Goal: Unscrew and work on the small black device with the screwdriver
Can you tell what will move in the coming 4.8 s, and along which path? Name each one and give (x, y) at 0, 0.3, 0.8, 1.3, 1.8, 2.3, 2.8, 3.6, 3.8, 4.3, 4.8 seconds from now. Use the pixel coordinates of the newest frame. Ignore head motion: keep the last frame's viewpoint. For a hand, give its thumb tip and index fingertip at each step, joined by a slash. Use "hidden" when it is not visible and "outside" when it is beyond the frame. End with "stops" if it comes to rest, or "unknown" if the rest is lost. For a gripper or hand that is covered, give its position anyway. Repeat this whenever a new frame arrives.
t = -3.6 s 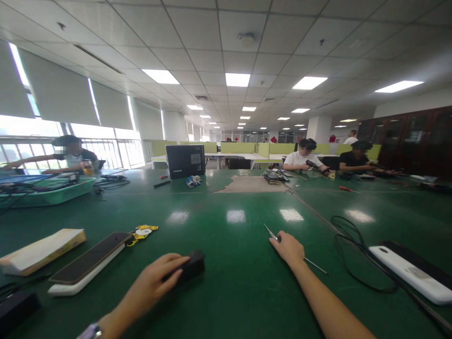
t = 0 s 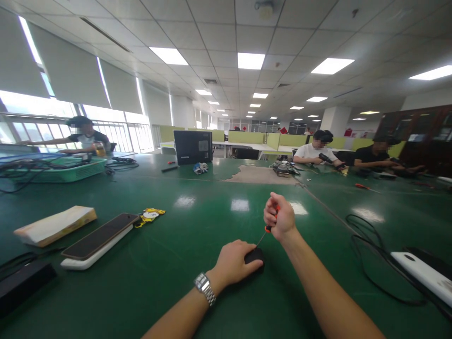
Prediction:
red and black screwdriver: (268, 227) (265, 231) (260, 230) (259, 229) (260, 230) (262, 230) (262, 228) (259, 234) (259, 235) (258, 235) (255, 239)
left hand: (262, 264)/(259, 251) (263, 267)/(259, 253) (255, 268)/(254, 252) (248, 275)/(245, 256) (248, 274)/(246, 256) (248, 274)/(246, 256) (250, 271)/(248, 255) (249, 264)/(253, 265) (249, 263)/(251, 266) (249, 264)/(249, 265) (249, 263)/(251, 262)
right hand: (272, 193)/(271, 205) (264, 198)/(264, 210) (258, 200)/(259, 211) (257, 201)/(255, 208) (257, 204)/(253, 209) (257, 205)/(253, 209) (259, 200)/(258, 210) (257, 203)/(255, 216) (257, 204)/(255, 217) (256, 206)/(254, 218) (250, 212)/(255, 220)

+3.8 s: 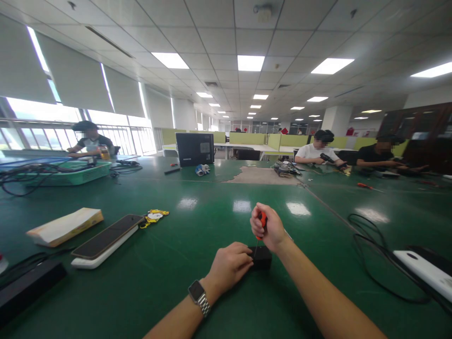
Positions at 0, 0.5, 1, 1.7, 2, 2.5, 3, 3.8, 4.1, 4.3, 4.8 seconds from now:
right hand: (258, 204)/(257, 216) (257, 205)/(256, 217) (251, 212)/(257, 219) (254, 207)/(249, 215) (255, 207)/(252, 216) (249, 213)/(247, 220) (252, 213)/(250, 215) (253, 209)/(251, 210) stops

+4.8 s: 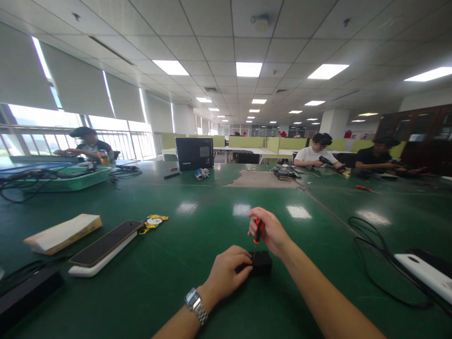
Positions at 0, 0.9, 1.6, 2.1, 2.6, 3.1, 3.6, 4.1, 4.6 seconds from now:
small black box device: (257, 264) (257, 263) (256, 263) (257, 263) (257, 263) (257, 263) (258, 263) (246, 252) (246, 251)
red and black screwdriver: (257, 238) (257, 239) (258, 238) (259, 238) (259, 238) (259, 238) (290, 242) hidden hidden
clear tester screwdriver: hidden hidden hidden hidden hidden hidden hidden (284, 237) (274, 237)
left hand: (249, 268)/(254, 267) (249, 268)/(254, 266) (249, 268)/(254, 266) (249, 268)/(254, 267) (248, 267)/(253, 266) (249, 267)/(253, 267) (251, 268)/(253, 264) (245, 255)/(246, 246) (243, 252)/(243, 243)
right hand: (253, 211)/(250, 216) (254, 212)/(254, 217) (254, 211)/(253, 212) (255, 211)/(254, 211) (254, 210)/(255, 213) (254, 211)/(256, 213) (264, 210)/(264, 212) (288, 246)/(292, 246) (283, 238)/(278, 240)

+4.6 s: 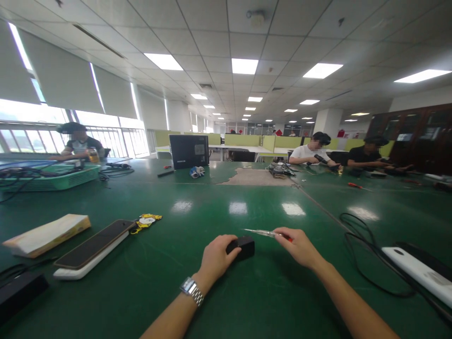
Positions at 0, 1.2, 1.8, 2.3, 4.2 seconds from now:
small black box device: (241, 249) (240, 247) (240, 248) (245, 267) hidden
clear tester screwdriver: (269, 234) (269, 241) (266, 257) (255, 292) (289, 232)
left hand: (238, 250)/(238, 241) (238, 247)/(237, 240) (239, 253)/(238, 242) (243, 279)/(248, 259) unknown
right hand: (277, 235)/(272, 237) (279, 241)/(274, 241) (276, 262)/(277, 263) (266, 313)/(270, 314) (292, 237)/(297, 242)

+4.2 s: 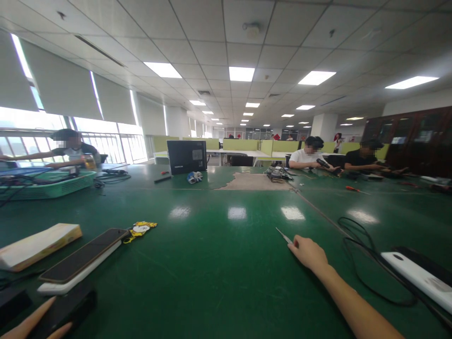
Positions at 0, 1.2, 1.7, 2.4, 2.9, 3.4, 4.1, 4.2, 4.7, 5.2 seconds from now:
small black box device: (13, 306) (13, 306) (167, 287) (246, 277) (251, 281) stops
red and black screwdriver: (346, 285) (346, 285) (346, 285) (279, 236) (269, 239) (260, 244) (253, 242) stops
right hand: (290, 244)/(295, 249) (290, 245)/(295, 250) (290, 244)/(294, 249) (265, 200)/(264, 211) (265, 204)/(267, 216) (263, 210)/(261, 223) (251, 217)/(252, 221) (251, 217)/(251, 222) (252, 214)/(253, 224) (250, 214)/(246, 220)

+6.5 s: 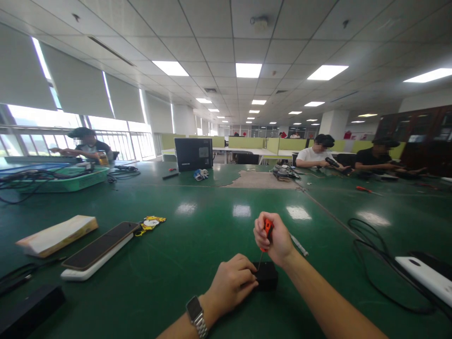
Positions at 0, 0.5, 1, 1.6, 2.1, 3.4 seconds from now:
red and black screwdriver: (265, 245) (262, 245) (257, 255) (257, 251) stops
right hand: (263, 214)/(263, 229) (256, 219)/(256, 233) (251, 243)/(252, 243) (252, 229)/(249, 234) (254, 226)/(251, 233) (251, 225)/(251, 227)

